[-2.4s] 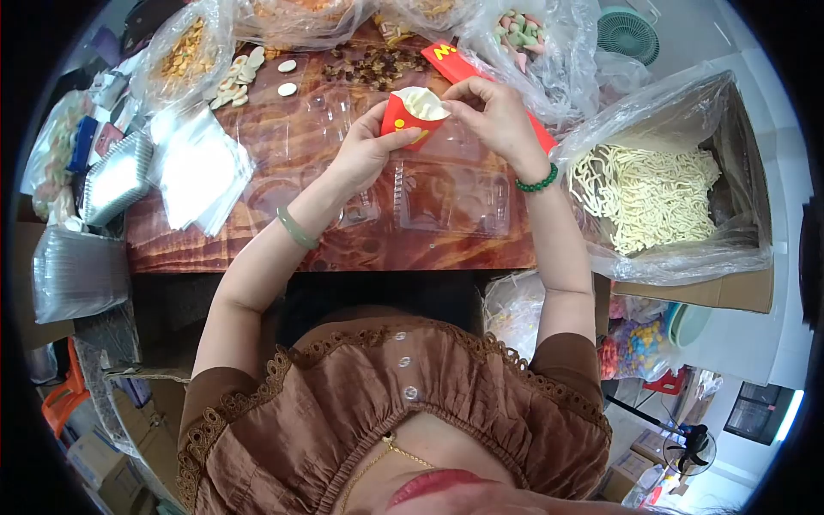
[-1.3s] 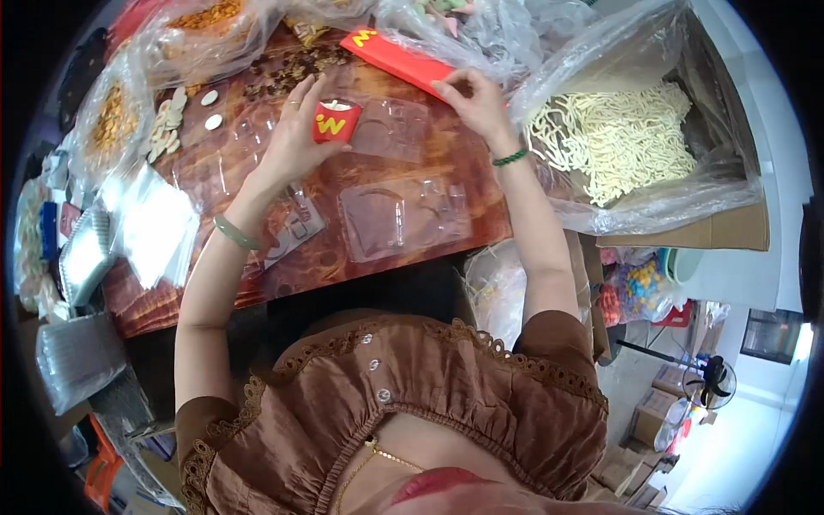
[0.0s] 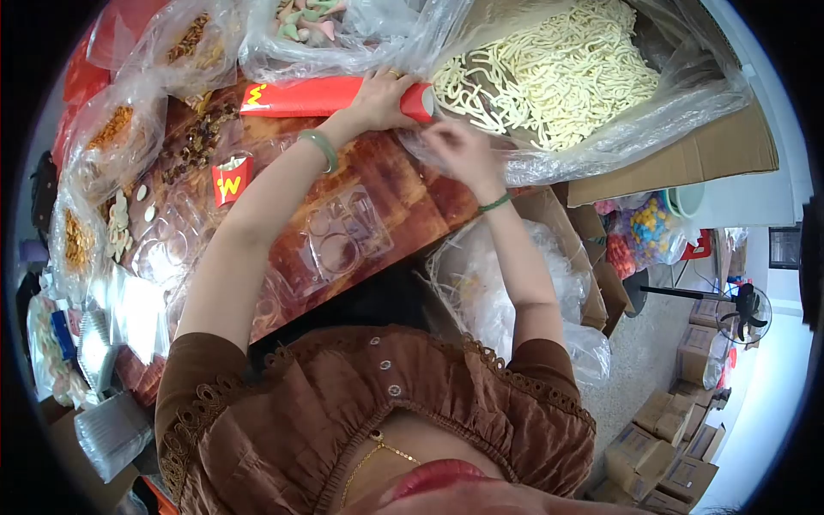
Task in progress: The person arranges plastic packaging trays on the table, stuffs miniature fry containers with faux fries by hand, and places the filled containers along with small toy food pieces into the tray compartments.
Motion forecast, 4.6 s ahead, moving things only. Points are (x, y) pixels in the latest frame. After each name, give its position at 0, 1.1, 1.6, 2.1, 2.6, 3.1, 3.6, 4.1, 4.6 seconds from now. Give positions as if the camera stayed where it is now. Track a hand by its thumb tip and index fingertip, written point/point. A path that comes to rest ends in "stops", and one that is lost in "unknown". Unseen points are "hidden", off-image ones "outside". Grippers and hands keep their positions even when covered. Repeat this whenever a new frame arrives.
red miniature fry container: hidden (449, 93) hidden hidden hidden (351, 138) stops
red miniature fry container: hidden hidden (425, 98) (442, 82) (409, 78) (440, 125) (438, 126) (457, 116) (458, 107)
bunch of pale faux fries: hidden hidden hidden hidden hidden hidden hidden (490, 66) (467, 83)
left hand: (414, 123)/(418, 77) (414, 116)/(422, 60) (426, 123)/(429, 65) (396, 122)/(398, 64) (407, 80)/(414, 76) (438, 130)/(436, 122) (439, 127)/(434, 121) (460, 121)/(455, 114) (468, 111)/(460, 100)
right hand: (428, 136)/(430, 129) (472, 112)/(475, 110) (450, 118)/(450, 113) (473, 105)/(472, 99) (467, 78)/(464, 82) (444, 76)/(451, 70) (476, 97)/(501, 92) (498, 78)/(505, 67) (474, 100)/(470, 85)

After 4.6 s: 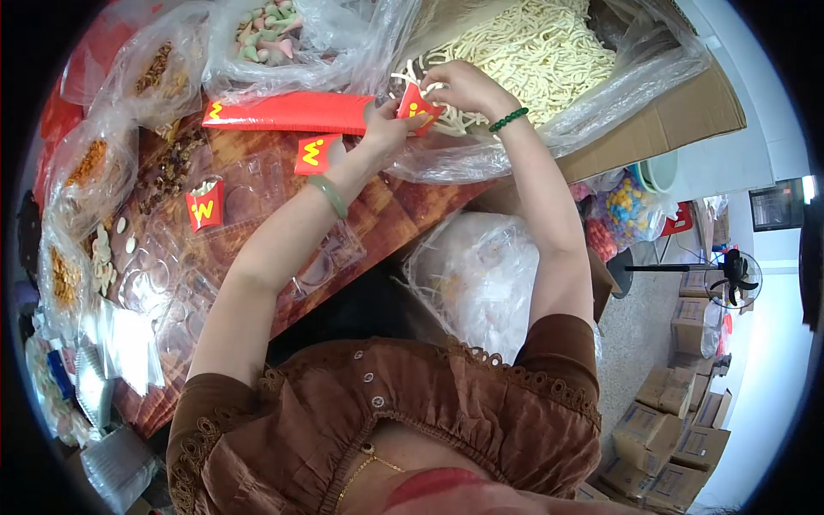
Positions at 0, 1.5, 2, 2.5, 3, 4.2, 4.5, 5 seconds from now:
red miniature fry container: (416, 109) (397, 124) (377, 139) (280, 182) (211, 241) (209, 274) (257, 291) (253, 281)
bunch of pale faux fries: (422, 85) (411, 103) (388, 112) (299, 143) (235, 201) hidden hidden (261, 246)
left hand: (426, 112)/(418, 103) (404, 127)/(405, 111) (381, 147)/(382, 122) (296, 189)/(293, 161) (222, 248)/(214, 220) (221, 273)/(214, 248) (293, 316)/(221, 286) (290, 303)/(238, 267)
right hand: (431, 101)/(426, 87) (420, 113)/(414, 101) (387, 105)/(386, 94) (290, 177)/(285, 169) (203, 217)/(193, 211) (208, 279)/(199, 264) (249, 284)/(246, 275) (353, 136)/(359, 126)

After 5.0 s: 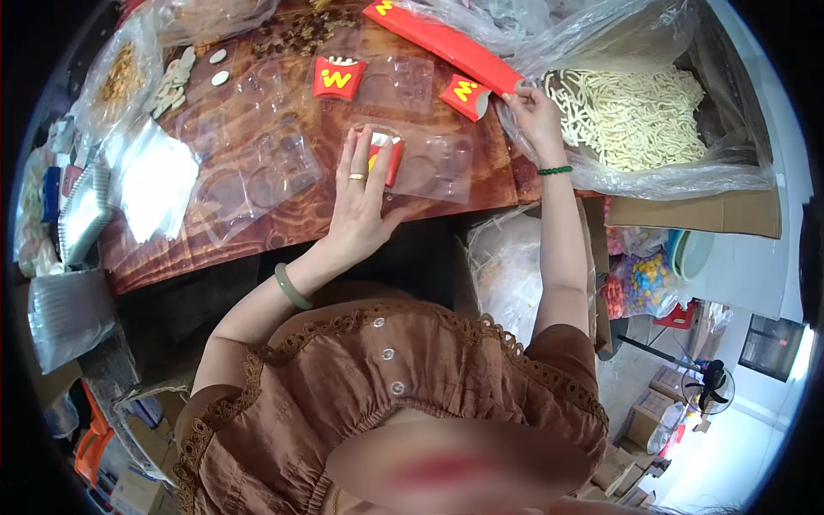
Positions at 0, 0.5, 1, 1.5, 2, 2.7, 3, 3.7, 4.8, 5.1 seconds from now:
red miniature fry container: hidden (512, 83) (533, 74) (541, 69) (539, 150) (538, 147) (540, 147) (540, 146) (567, 111) (566, 107)
long stack of red fry containers: (447, 42) (445, 40) (426, 29) (429, 39) stops
bunch of pale faux fries: hidden hidden hidden hidden hidden hidden hidden (592, 133) (584, 100) (585, 93)
left hand: (399, 202)/(387, 135) (499, 94)/(514, 53) (499, 89)/(519, 48) (546, 68)/(539, 60) (546, 155)/(543, 143) (546, 152)/(542, 141) (548, 150)/(544, 142) (547, 147)/(544, 139) (573, 119)/(569, 106) (573, 114)/(570, 99)
right hand: (507, 97)/(513, 93) (512, 99)/(516, 99) (548, 99)/(551, 99) (571, 115)/(581, 127) (589, 118)/(594, 121) (584, 136)/(597, 137) (581, 135)/(595, 139) (586, 128)/(593, 134) (585, 108)/(585, 95) (587, 97)/(587, 88)

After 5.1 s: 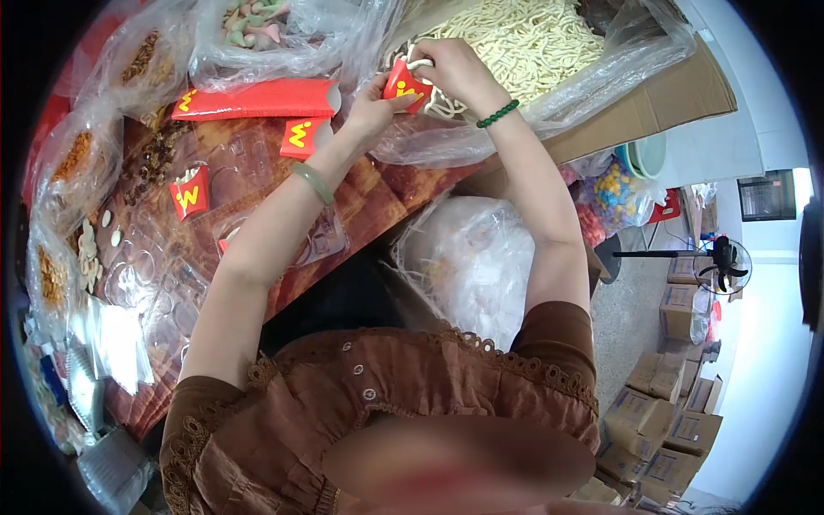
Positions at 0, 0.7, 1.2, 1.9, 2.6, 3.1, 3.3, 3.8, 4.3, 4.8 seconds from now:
red miniature fry container: (406, 89) (369, 102) (341, 114) (340, 141) (262, 169) (232, 203) (217, 217) (151, 258) (137, 289) (126, 290)
bunch of pale faux fries: (416, 62) (375, 83) (339, 90) (333, 115) (254, 148) (211, 186) (195, 202) (125, 252) (117, 280) (119, 272)
left hand: (415, 92)/(408, 76) (379, 104)/(374, 85) (343, 117)/(340, 99) (322, 149)/(332, 124) (261, 180)/(245, 160) (232, 218)/(222, 197) (221, 227)/(209, 207) (149, 270)/(139, 250) (139, 296)/(126, 281) (139, 302)/(97, 302)
right hand: (419, 66)/(416, 55) (361, 77)/(366, 70) (353, 101)/(356, 86) (363, 114)/(353, 113) (266, 182)/(274, 173) (223, 204)/(217, 196) (206, 227)/(203, 218) (139, 263)/(131, 250) (129, 297)/(123, 292) (117, 292)/(117, 284)

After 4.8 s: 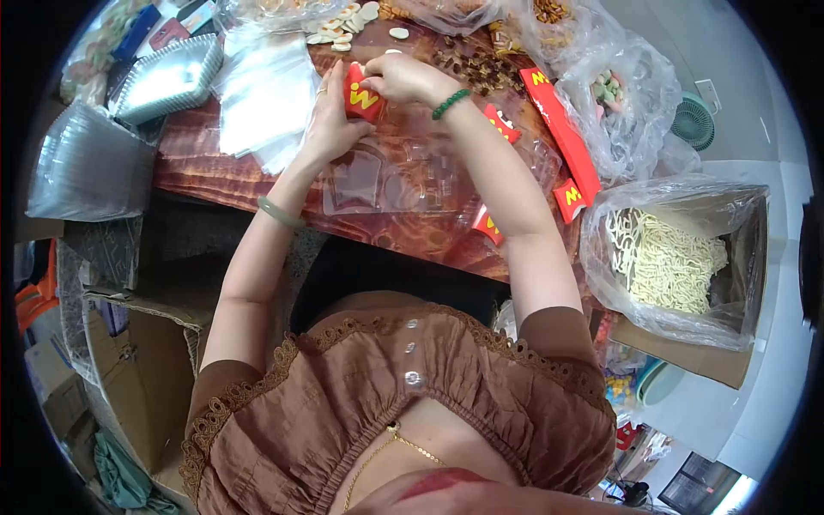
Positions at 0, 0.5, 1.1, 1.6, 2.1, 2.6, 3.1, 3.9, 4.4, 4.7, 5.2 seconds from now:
red miniature fry container: (570, 198) (570, 198) (570, 198) (590, 221) (624, 238) (628, 245) (632, 246) (636, 269) (638, 275) (628, 274) (630, 289)
red miniature fry container: (363, 94) (399, 101) stops
bunch of pale faux fries: (425, 92) (405, 83) (445, 94) hidden hidden hidden hidden hidden hidden hidden hidden
left hand: (369, 120)/(340, 60) (395, 130)/(383, 70) (584, 188)/(614, 172) (603, 210)/(624, 187) (618, 241)/(615, 229) (623, 249)/(620, 238) (628, 251)/(629, 241) (630, 272)/(630, 264) (630, 277)/(629, 270) (620, 276)/(618, 269) (620, 292)/(617, 282)
right hand: (364, 85)/(365, 80) (455, 89)/(457, 75) (593, 202)/(591, 201) (578, 235)/(581, 237) (628, 246)/(633, 261) (656, 272)/(665, 268) (690, 279)/(707, 289) (685, 280)/(701, 292) (649, 256)/(664, 244) (643, 264)/(646, 250) (642, 264)/(658, 255)

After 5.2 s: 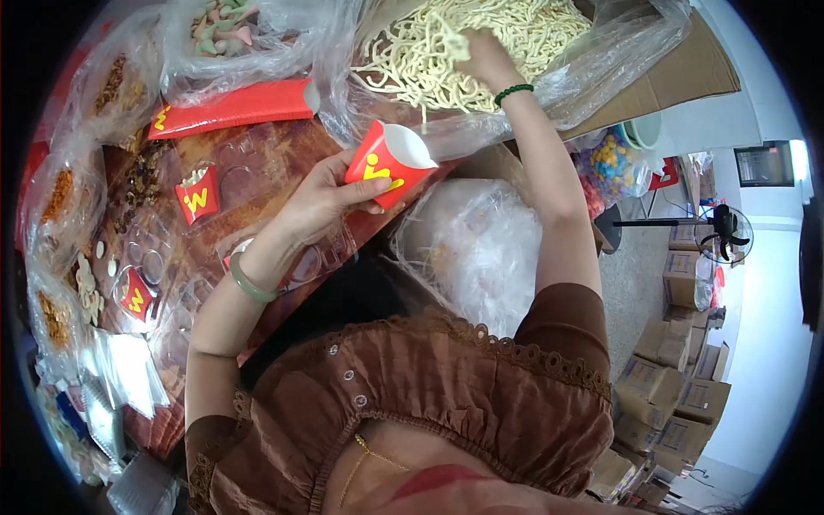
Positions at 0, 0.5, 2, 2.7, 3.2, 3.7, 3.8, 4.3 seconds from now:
red miniature fry container: (390, 165) (392, 172) (400, 121) (405, 79) (385, 80) (365, 99) (360, 107) (264, 170)
bunch of pale faux fries: hidden hidden (450, 73) (421, 62) (396, 63) (373, 70) (369, 85) (270, 151)
left hand: (387, 181)/(392, 159) (389, 187)/(394, 163) (399, 126)/(401, 120) (417, 87)/(408, 75) (402, 87)/(393, 69) (371, 106)/(366, 82) (370, 118)/(364, 93) (278, 184)/(269, 152)
right hand: (454, 64)/(462, 34) (447, 84)/(457, 62) (443, 69)/(461, 66) (422, 66)/(415, 53) (396, 68)/(386, 59) (395, 83)/(399, 62) (384, 92)/(386, 82) (258, 139)/(252, 126)

